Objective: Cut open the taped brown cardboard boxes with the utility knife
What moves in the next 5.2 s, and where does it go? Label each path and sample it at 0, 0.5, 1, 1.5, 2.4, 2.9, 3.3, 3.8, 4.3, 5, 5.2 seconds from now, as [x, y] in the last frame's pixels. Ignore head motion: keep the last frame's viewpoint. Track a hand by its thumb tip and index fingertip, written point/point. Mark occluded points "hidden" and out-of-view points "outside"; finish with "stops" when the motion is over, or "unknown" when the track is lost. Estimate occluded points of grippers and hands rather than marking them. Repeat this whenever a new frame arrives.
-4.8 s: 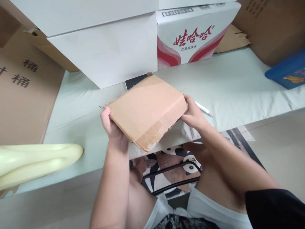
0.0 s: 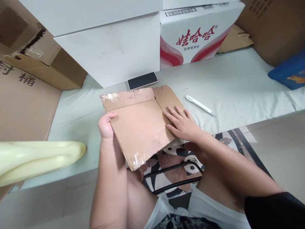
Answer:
brown cardboard box with clear tape: [143, 126] [144, 126] [173, 107] [170, 117] [266, 31] [265, 15] [264, 6] [234, 43] stops
right hand: [167, 124]/[163, 112] [170, 119]/[165, 110] [200, 106]/[202, 97] unknown

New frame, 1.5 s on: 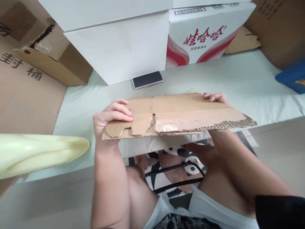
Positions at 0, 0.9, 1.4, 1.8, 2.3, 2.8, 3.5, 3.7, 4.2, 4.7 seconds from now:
brown cardboard box with clear tape: [176, 116] [278, 33] [276, 17] [275, 8] [242, 45] stops
brown cardboard box with torn taped seam: [56, 62] [56, 62] [56, 62] [56, 62] [56, 62] [56, 62] [56, 62] [56, 62] [58, 68] [87, 84]
left hand: [128, 119]/[129, 120] [112, 105]/[98, 99] [152, 112]/[153, 113] [151, 110]/[153, 111] [148, 112]/[151, 114] [148, 112]/[150, 114] [112, 126]/[116, 122] [98, 126]/[99, 123] [90, 126]/[89, 126] [67, 127]/[73, 120]

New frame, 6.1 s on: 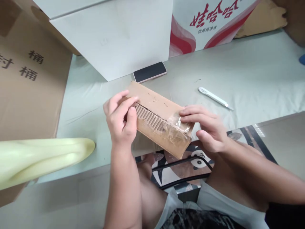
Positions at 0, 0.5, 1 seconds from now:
brown cardboard box with torn taped seam: [158, 120] [154, 113] [160, 86]
left hand: [131, 107]/[138, 98] [118, 107]/[126, 97] unknown
right hand: [194, 136]/[180, 125] [184, 107]/[175, 115] [209, 117]/[184, 98]

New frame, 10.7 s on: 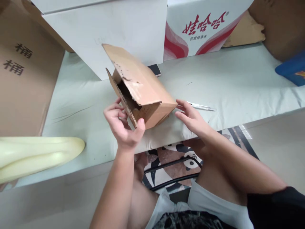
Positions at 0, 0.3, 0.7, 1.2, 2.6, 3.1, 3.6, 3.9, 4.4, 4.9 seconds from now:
brown cardboard box with torn taped seam: [141, 89] [138, 86] [150, 92] [151, 90] [166, 148] [166, 138] [166, 131] [153, 102] [157, 96] [196, 79]
left hand: [144, 120]/[127, 115] [107, 113]/[99, 108] [130, 114]/[127, 109] [147, 113]/[135, 113] unknown
right hand: [173, 112]/[171, 102] [171, 111]/[169, 100] [174, 113]/[176, 93] [176, 109]/[181, 107] [203, 102]/[197, 95] unknown

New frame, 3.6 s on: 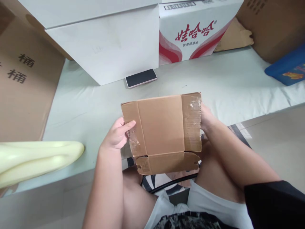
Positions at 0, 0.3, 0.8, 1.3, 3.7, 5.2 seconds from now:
brown cardboard box with torn taped seam: [162, 132] [149, 105] [153, 99] [188, 83] [248, 26] [248, 26]
left hand: [136, 123]/[137, 117] [110, 109]/[112, 109] [121, 110]/[117, 109] [152, 125]/[147, 118] [160, 144]/[156, 127] [107, 76]/[106, 76]
right hand: [185, 99]/[184, 106] [199, 92]/[184, 102] [185, 108]/[182, 102] [227, 91]/[213, 89] unknown

